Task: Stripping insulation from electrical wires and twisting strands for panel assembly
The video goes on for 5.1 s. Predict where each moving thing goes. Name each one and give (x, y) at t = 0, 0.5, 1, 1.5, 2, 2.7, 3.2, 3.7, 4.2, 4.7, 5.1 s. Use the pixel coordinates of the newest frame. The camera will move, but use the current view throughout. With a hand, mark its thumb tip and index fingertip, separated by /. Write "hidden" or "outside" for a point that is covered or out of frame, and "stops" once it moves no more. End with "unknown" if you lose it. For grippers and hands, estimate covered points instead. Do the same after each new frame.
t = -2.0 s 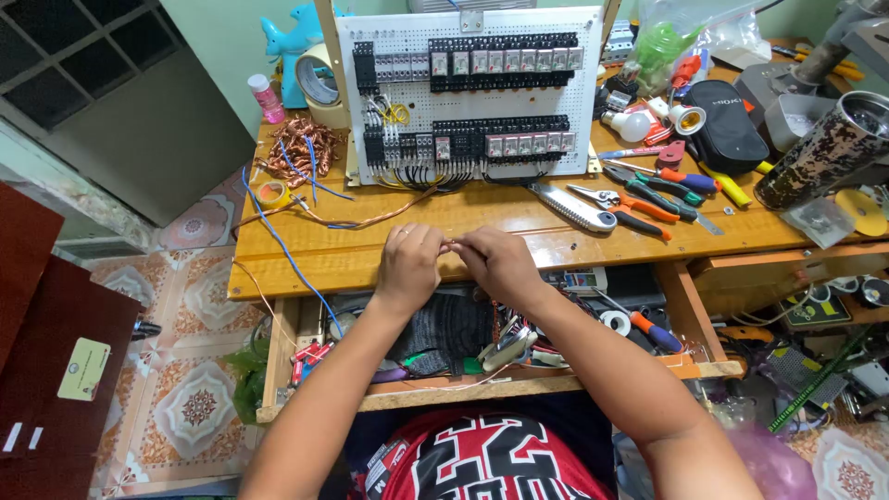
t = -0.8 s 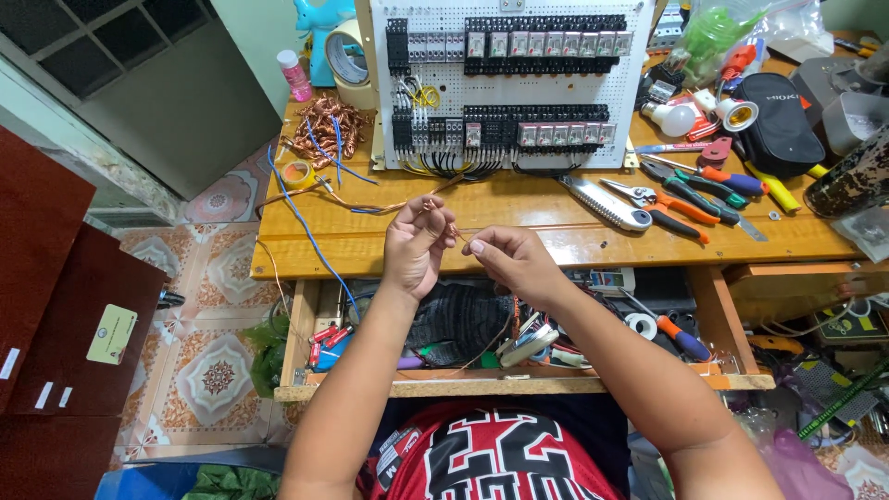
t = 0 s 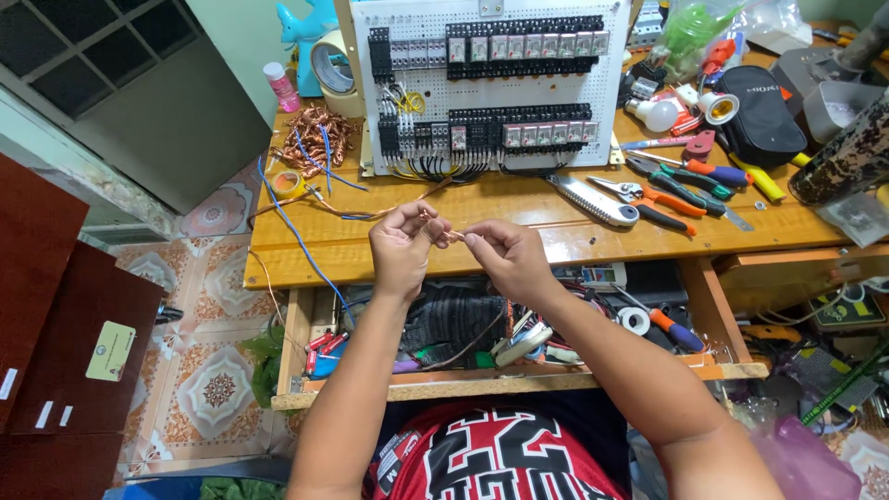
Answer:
thin bare copper wire with coiled end: (442, 229) (435, 222) (447, 232) (461, 243) (471, 231) (460, 228) (453, 230) (456, 228) (464, 231) (458, 238) (468, 251)
left hand: (443, 217)/(434, 212) (438, 210)/(428, 208) (451, 222)/(439, 217) (457, 243)/(454, 252) (462, 236)/(462, 239) (451, 211)/(457, 204) (437, 210)/(443, 205) (445, 216)/(450, 215) (458, 223)/(455, 221) (449, 226)/(450, 229) (476, 252)/(462, 242)
right hand: (468, 239)/(459, 236) (464, 240)/(456, 222) (464, 240)/(459, 240) (470, 252)/(471, 253) (476, 237)/(473, 234) (471, 230)/(475, 264) (465, 231)/(456, 268) (466, 237)/(459, 229) (475, 235)/(471, 239) (476, 241)/(469, 254) (472, 247)/(473, 258)

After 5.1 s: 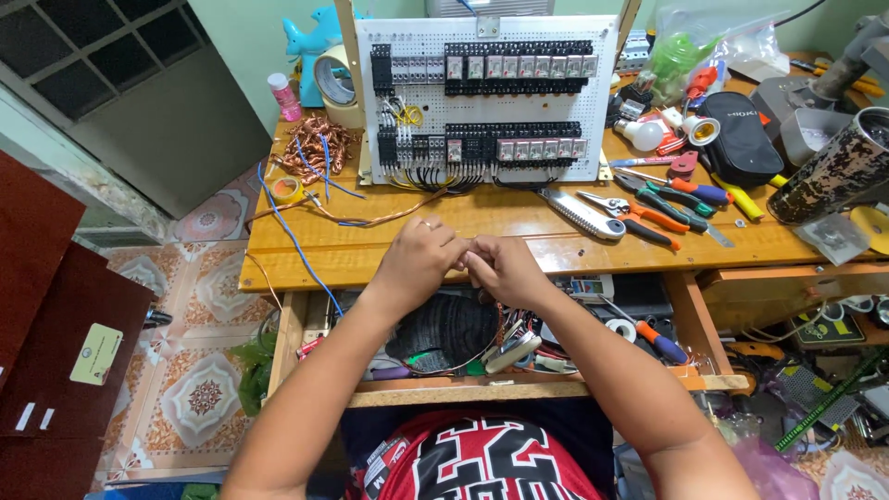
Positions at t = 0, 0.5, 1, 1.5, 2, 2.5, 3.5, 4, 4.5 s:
thin bare copper wire with coiled end: (463, 258) (454, 222) (445, 230) (453, 238) (469, 244) (464, 242) (448, 241) (445, 248) (439, 258)
left hand: (470, 260)/(456, 250) (454, 224)/(453, 224) (433, 207)/(436, 211) (451, 225)/(445, 226) (470, 248)/(469, 242) (450, 242)/(454, 247) (442, 224)/(442, 221) (444, 240)/(444, 240) (439, 264)/(446, 250)
right hand: (467, 255)/(467, 266) (482, 230)/(462, 245) (469, 239)/(462, 266) (463, 246)/(457, 238) (466, 248)/(466, 250) (465, 251)/(465, 251) (464, 247)/(458, 268) (454, 259)/(446, 265) (456, 269)/(450, 278)

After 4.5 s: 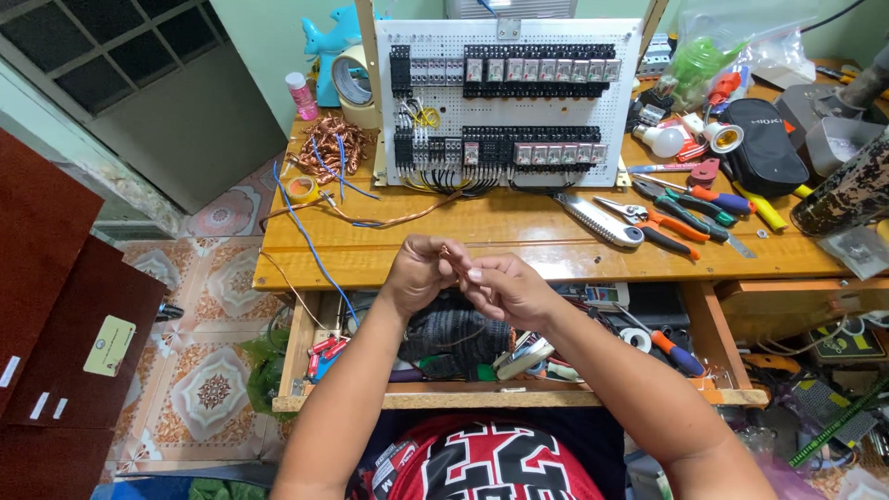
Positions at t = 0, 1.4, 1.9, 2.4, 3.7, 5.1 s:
thin bare copper wire with coiled end: (453, 260) hidden (313, 302) (235, 277) (242, 287) (239, 285)
right hand: (470, 271)/(463, 280) (236, 291)/(226, 272) (259, 257)/(266, 250) (267, 258)/(268, 253) (265, 244)/(268, 241) (270, 240)/(273, 242)

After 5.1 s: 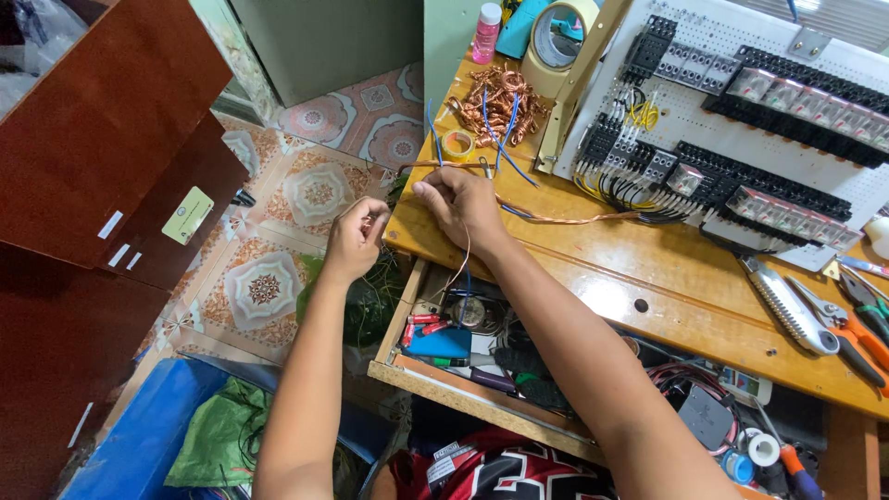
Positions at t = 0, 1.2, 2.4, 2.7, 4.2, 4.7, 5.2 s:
thin bare copper wire with coiled end: (369, 219) (512, 280) (671, 253) (657, 242) (677, 251) stops
left hand: (383, 217)/(391, 219) (560, 287)/(567, 291) (686, 264)/(691, 252) (656, 246)/(664, 245) (680, 259)/(682, 263) stops
right hand: (421, 185)/(422, 187) (806, 377)/(788, 357) (694, 300)/(669, 313) (687, 304)/(666, 316) unknown

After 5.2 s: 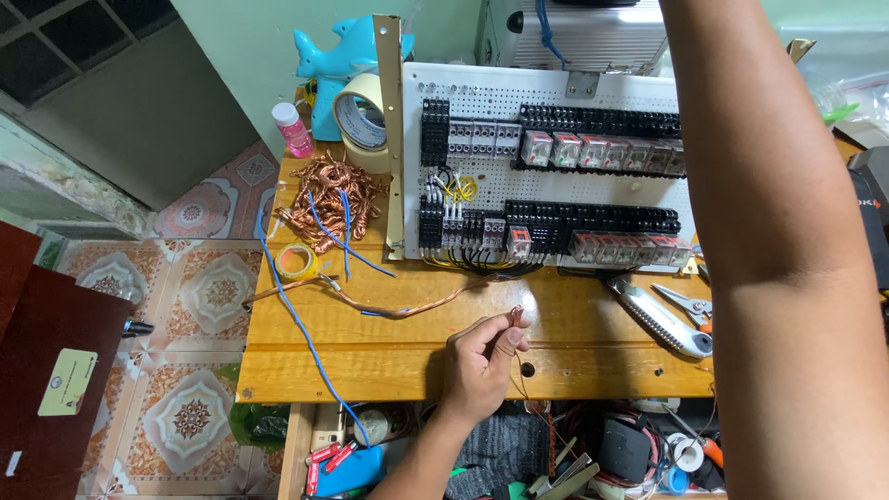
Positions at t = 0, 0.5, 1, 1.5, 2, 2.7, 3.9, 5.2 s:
thin bare copper wire with coiled end: (515, 317) (515, 316) (512, 319) (505, 339) (492, 338) (511, 347) (542, 372) (528, 350)
left hand: (518, 329)/(527, 322) (519, 328)/(528, 321) (514, 331)/(521, 321) (506, 343)/(506, 337) (499, 338)/(491, 327) (508, 338)/(517, 329) (545, 383)/(551, 364) (523, 337)/(529, 316)
right hand: (622, 155)/(650, 133) (598, 14)/outside (606, 31)/(625, 2) (507, 387)/(512, 331) (527, 378)/(520, 377) (545, 393)/(544, 387) (554, 381)/(560, 375) (561, 381)/(554, 371)

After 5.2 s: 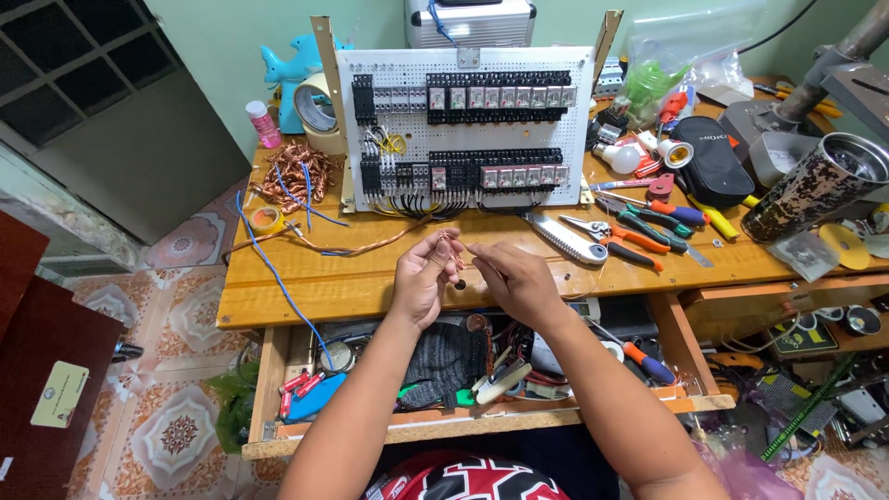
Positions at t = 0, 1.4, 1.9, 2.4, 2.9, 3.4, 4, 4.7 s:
thin bare copper wire with coiled end: (451, 247) (438, 257) (446, 247) (469, 262) (461, 252) (470, 273) (476, 272) (475, 264)
left hand: (448, 240)/(455, 229) (444, 239)/(439, 232) (452, 244)/(448, 222) (469, 266)/(476, 248) (460, 256)/(460, 239) (464, 272)/(460, 259) (471, 274)/(477, 263) (466, 263)/(470, 262)
right hand: (475, 262)/(469, 253) (469, 282)/(464, 279) (471, 275)/(466, 271) (488, 271)/(490, 268) (485, 277)/(490, 274) (479, 284)/(472, 265) (485, 275)/(480, 265) (486, 270)/(485, 258)

